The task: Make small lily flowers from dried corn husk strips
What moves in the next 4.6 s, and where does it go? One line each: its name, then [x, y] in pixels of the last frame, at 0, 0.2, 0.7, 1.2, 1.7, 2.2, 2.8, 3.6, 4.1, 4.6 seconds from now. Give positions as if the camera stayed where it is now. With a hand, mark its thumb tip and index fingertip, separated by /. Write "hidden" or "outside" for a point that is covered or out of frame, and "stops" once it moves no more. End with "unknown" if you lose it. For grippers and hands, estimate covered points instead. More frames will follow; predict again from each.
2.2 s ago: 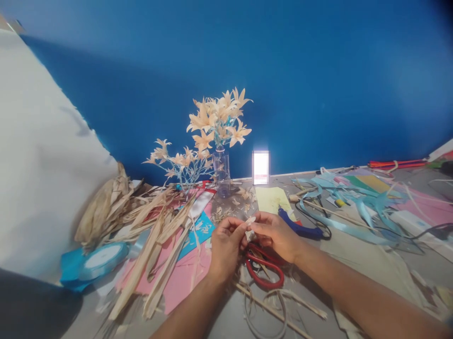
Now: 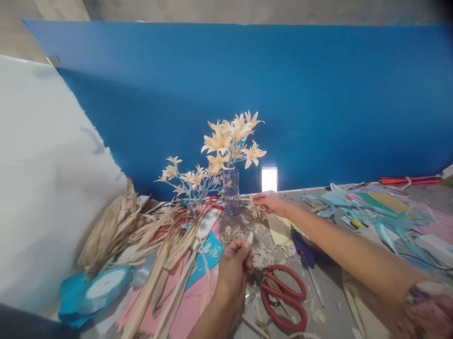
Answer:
small corn husk flower piece: [250, 239] [248, 237] [255, 240] [258, 244] [258, 243] [256, 242] [257, 243] [264, 246] [254, 243] [256, 242]
corn husk petal: [251, 202] [256, 220] [263, 238] [261, 241] [262, 239] [260, 243] [262, 246] [268, 249] [260, 242] [262, 239]
left hand: [252, 240]/[247, 251] [251, 239]/[246, 248] [257, 243]/[252, 252] [261, 245]/[254, 252] [262, 246]/[257, 254] [261, 245]/[254, 254] [260, 245]/[255, 254] [268, 250]/[263, 259] [260, 246]/[253, 254] [262, 245]/[256, 256]
right hand: [249, 202]/[254, 206] [256, 223]/[260, 229] [263, 242]/[267, 243] [261, 247]/[267, 249] [263, 246]/[265, 249] [259, 251]/[262, 255] [259, 255]/[262, 255] [264, 250]/[268, 251] [263, 253]/[265, 255] [267, 239]/[269, 251]

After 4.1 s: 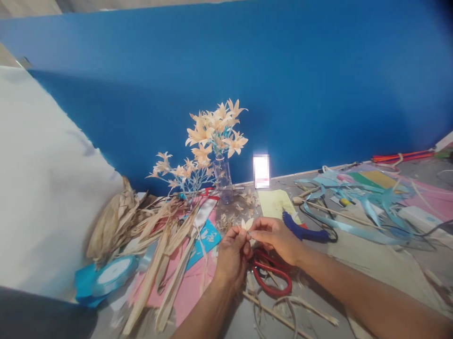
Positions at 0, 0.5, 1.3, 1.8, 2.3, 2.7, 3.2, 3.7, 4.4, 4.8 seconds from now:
small corn husk flower piece: [243, 226] [245, 225] [246, 224] [246, 225] [249, 226] stops
right hand: [250, 234]/[253, 236] [254, 222]/[257, 232] [255, 221]/[263, 231] [254, 225]/[262, 233] [253, 228]/[260, 235] [252, 227]/[258, 234] [252, 228]/[258, 235] [252, 230]/[257, 234] [253, 231]/[256, 230] [254, 227]/[259, 228]

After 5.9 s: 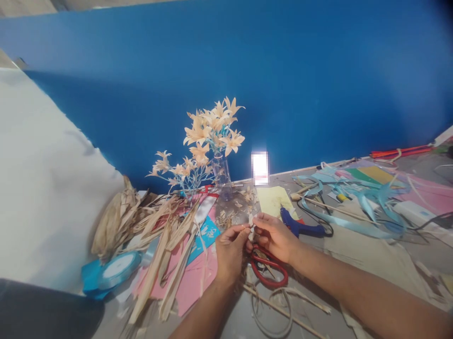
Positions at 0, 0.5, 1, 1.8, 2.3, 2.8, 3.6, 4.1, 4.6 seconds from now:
corn husk petal: [252, 220] [252, 221] [250, 223] [250, 223] [250, 224] [249, 223] [256, 227] [254, 227] [257, 229]
blue hot glue gun: [296, 226] [296, 226] [296, 226] [296, 226] [296, 226] [296, 226] [293, 225] [299, 216] [291, 245]
left hand: [251, 228]/[250, 228] [251, 228]/[250, 230] [252, 228]/[250, 234] [253, 228]/[251, 233] [251, 228]/[248, 233] [251, 228]/[249, 232] [256, 230]/[256, 237] stops
right hand: [252, 220]/[258, 223] [250, 225]/[256, 225] [249, 224]/[255, 226] [250, 222]/[255, 225] [249, 226]/[252, 229] [255, 226]/[253, 222] [315, 233]/[302, 225] [303, 220]/[297, 211] [294, 245]/[286, 240]

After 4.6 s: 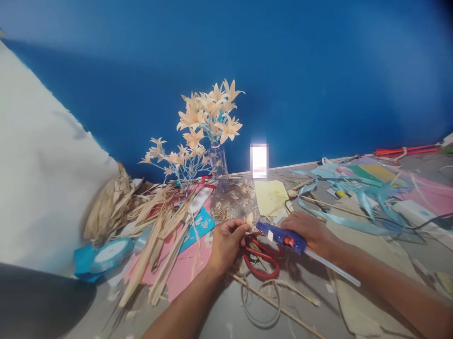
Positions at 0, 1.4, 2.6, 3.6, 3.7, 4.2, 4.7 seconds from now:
small corn husk flower piece: [250, 219] [248, 220] [250, 219] [253, 223] [253, 222] [257, 225] [259, 229]
corn husk petal: [251, 221] [250, 221] [251, 221] [258, 227] [257, 226] [260, 224] [262, 227]
blue hot glue gun: [285, 238] [287, 237] [287, 236] [316, 221] stops
left hand: [249, 225]/[250, 230] [250, 226]/[251, 232] [251, 226]/[251, 232] [254, 228]/[254, 235] [254, 228]/[253, 234] [258, 232]/[258, 237] [261, 236]/[260, 242]
right hand: [287, 239]/[280, 234] [286, 240]/[285, 238] [287, 241]/[291, 239] [259, 230]/[261, 231] [261, 227]/[266, 232] [263, 226]/[268, 230] [265, 229]/[269, 232]

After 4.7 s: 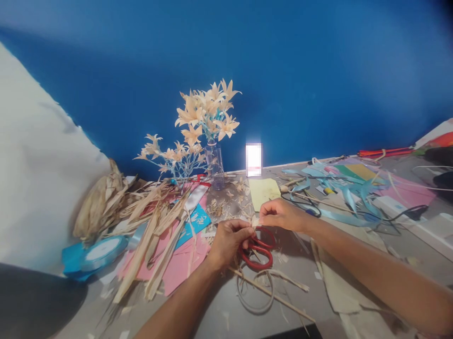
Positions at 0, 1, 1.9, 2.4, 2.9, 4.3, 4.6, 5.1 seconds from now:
small corn husk flower piece: [253, 222] [249, 217] [252, 219] [250, 218] [252, 218] [254, 222] [253, 221] [240, 210]
corn husk petal: [256, 220] [253, 218] [256, 218] [253, 218] [257, 220] [258, 223] [258, 223] [245, 212]
left hand: [255, 229]/[255, 235] [250, 221]/[248, 225] [253, 224]/[250, 226] [250, 222]/[249, 225] [253, 225]/[249, 228] [256, 227]/[254, 227] [255, 226]/[250, 229] [241, 215]/[237, 220]
right hand: [260, 222]/[263, 225] [261, 212]/[264, 220] [256, 219]/[259, 222] [262, 210]/[264, 214] [261, 224]/[257, 224] [255, 219]/[259, 226] [258, 211]/[260, 222] [269, 217]/[278, 229]

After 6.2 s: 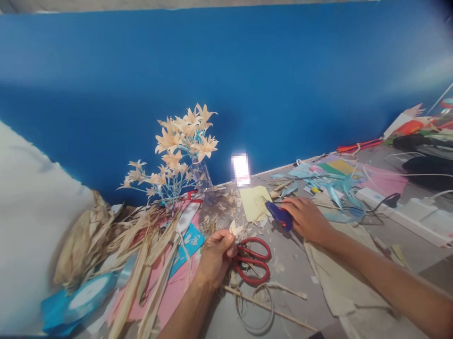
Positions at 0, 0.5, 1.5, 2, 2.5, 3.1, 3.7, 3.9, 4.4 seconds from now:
small corn husk flower piece: [233, 228] [230, 228] [234, 230] [233, 229] [236, 230] [240, 232] stops
corn husk petal: [238, 230] [235, 229] [238, 231] [238, 230] [241, 232] [246, 234] stops
blue hot glue gun: [280, 216] [284, 236] [273, 246] [283, 240] [287, 238] [293, 234] stops
left hand: [233, 234]/[229, 243] [231, 233]/[228, 240] [235, 238]/[232, 243] [235, 237]/[231, 242] [236, 237]/[233, 241] [242, 241]/[240, 242] stops
right hand: [292, 216]/[280, 209] [279, 247]/[275, 234] [271, 257]/[272, 247] [279, 249]/[278, 241] unknown

